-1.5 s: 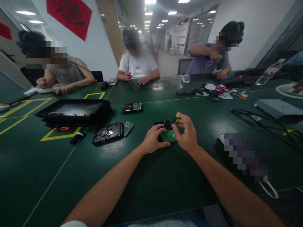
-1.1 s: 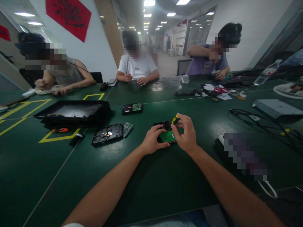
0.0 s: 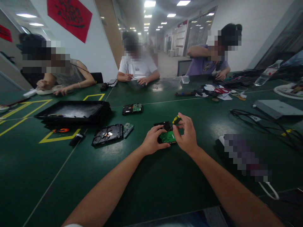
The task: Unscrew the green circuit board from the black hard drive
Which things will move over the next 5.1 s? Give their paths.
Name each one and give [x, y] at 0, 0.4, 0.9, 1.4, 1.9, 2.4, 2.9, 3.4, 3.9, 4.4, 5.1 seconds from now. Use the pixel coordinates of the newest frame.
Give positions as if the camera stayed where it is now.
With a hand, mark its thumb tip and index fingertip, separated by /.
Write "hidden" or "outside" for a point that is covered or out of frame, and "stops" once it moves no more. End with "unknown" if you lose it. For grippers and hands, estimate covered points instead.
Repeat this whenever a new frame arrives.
right hand: [175, 126]/[179, 113] [175, 127]/[179, 114] [174, 127]/[179, 114] [174, 127]/[179, 113] [174, 126]/[179, 112] [174, 126]/[178, 113] [175, 126]/[178, 113] [174, 127]/[179, 114] [173, 127]/[178, 113] [171, 127]/[171, 120] [182, 115]/[172, 120]

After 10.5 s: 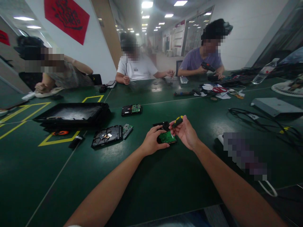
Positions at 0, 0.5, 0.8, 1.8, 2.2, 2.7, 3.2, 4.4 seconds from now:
right hand: [185, 114]/[172, 123] [186, 114]/[172, 123] [187, 114]/[172, 123] [179, 120]/[169, 124] [174, 125]/[169, 126] [176, 121]/[170, 123] [171, 127]/[177, 112] [174, 126]/[179, 112]

